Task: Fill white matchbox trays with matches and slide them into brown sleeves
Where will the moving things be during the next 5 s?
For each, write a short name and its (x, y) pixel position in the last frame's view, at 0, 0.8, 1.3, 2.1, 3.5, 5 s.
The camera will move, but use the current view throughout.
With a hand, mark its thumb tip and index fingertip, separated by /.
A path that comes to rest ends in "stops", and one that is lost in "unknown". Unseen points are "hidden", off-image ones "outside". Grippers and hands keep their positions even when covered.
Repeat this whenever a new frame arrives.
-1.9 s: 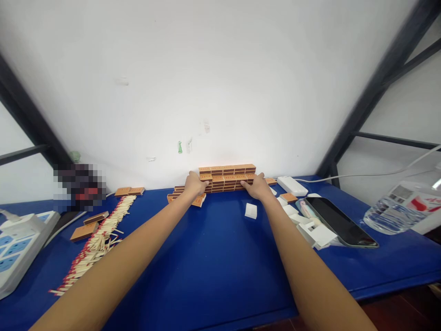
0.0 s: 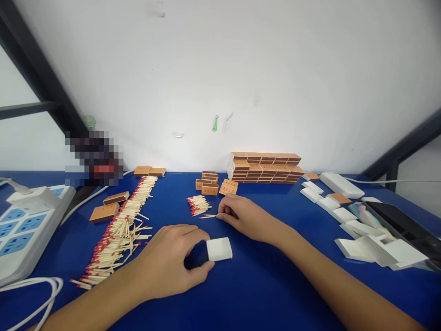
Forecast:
white matchbox tray: (219, 249) (219, 246) (209, 234) (217, 246) (210, 235) (215, 238)
red-tipped wooden match: (207, 216) (205, 220) (208, 236) (215, 249) hidden hidden
left hand: (208, 260)/(209, 249) (205, 258)/(206, 247) (201, 244)/(200, 236) (204, 255)/(206, 245) (201, 242)/(201, 233) (203, 249)/(203, 238)
right hand: (219, 214)/(223, 217) (212, 215)/(215, 217) (210, 223)/(215, 226) (206, 215)/(201, 214) (213, 224)/(215, 228) (215, 209)/(213, 208)

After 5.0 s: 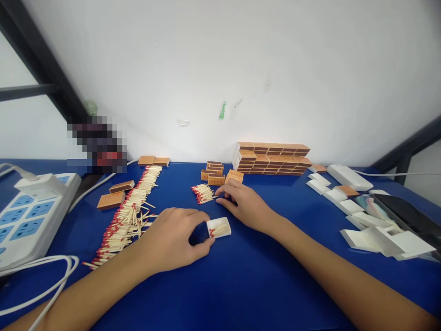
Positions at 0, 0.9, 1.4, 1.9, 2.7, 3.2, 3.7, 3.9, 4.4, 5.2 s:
red-tipped wooden match: hidden (208, 206) (208, 207) (216, 224) hidden hidden hidden hidden hidden hidden
left hand: (209, 236)/(208, 226) (212, 243)/(211, 235) (209, 237)/(207, 230) (207, 232)/(205, 223) stops
right hand: (219, 199)/(217, 197) (217, 205)/(218, 207) (216, 204)/(217, 205) (215, 204)/(215, 204) (215, 201)/(212, 201) (216, 202)/(218, 204) (216, 200)/(211, 197) (215, 200)/(213, 201) (222, 202)/(222, 202) (222, 203)/(224, 207)

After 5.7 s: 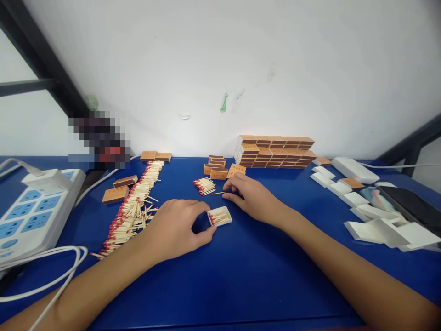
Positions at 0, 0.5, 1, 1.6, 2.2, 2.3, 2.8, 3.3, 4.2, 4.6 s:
right hand: (225, 193)/(226, 194) (219, 192)/(215, 195) (220, 192)/(221, 196) (217, 194)/(209, 193) (215, 194)/(216, 197) (217, 194)/(219, 196) (223, 194)/(223, 199) (219, 194)/(216, 195) (219, 195)/(212, 195) (217, 195)/(212, 195)

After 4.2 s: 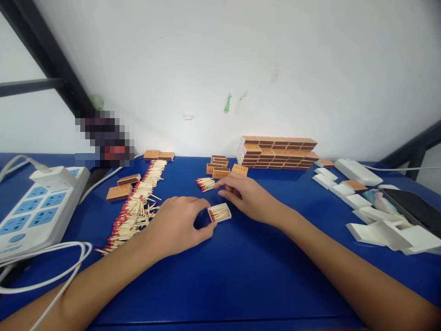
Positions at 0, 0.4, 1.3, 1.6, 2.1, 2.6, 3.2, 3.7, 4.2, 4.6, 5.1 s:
red-tipped wooden match: hidden hidden hidden hidden hidden hidden (211, 194) (211, 196) (212, 198) (212, 198) (217, 209)
right hand: (221, 194)/(215, 194) (220, 195)/(214, 194) (219, 194)/(208, 193) (217, 195)/(217, 197) (222, 193)/(222, 196) (220, 191)/(211, 188) (219, 193)/(220, 195) (218, 195)/(221, 197) (218, 197)/(220, 198) (219, 196)/(221, 198) (224, 205)/(224, 208)

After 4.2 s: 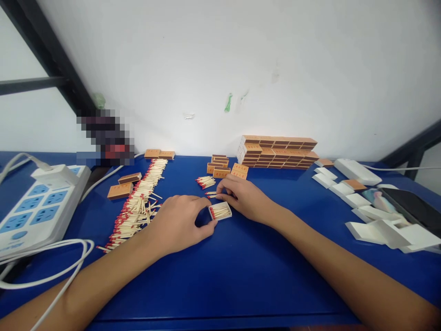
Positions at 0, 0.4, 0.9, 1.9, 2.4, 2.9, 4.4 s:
red-tipped wooden match: (212, 197) (213, 196) (218, 208) hidden hidden hidden hidden
red-tipped wooden match: (212, 192) (212, 192) (212, 192) (215, 196) (216, 197) (219, 206) hidden
left hand: (213, 220)/(209, 212) (213, 218)/(210, 210) (213, 217)/(209, 211) (214, 221)/(211, 212) (214, 220)/(211, 211) (213, 219)/(210, 210) (216, 228)/(215, 219)
right hand: (219, 195)/(220, 197) (220, 195)/(221, 197) (224, 204)/(225, 207) (221, 195)/(223, 199) (224, 193)/(226, 197) (225, 202)/(225, 207) (219, 194)/(221, 197)

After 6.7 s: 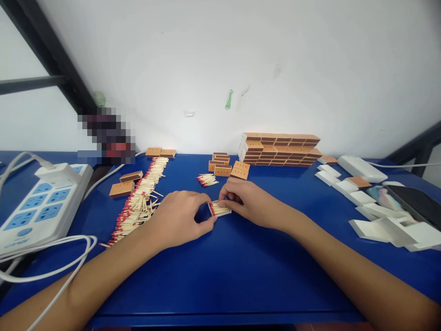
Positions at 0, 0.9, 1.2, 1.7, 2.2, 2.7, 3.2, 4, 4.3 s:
red-tipped wooden match: hidden (214, 189) (213, 193) (215, 193) (227, 195) (228, 196) (224, 194) (218, 205) hidden
right hand: (222, 201)/(224, 206) (221, 190)/(223, 191) (223, 191)/(226, 193) (218, 193)/(222, 195) (231, 195)/(238, 197) (235, 196)/(243, 200) (231, 192)/(234, 197) (222, 200)/(226, 203) (219, 189)/(226, 193)

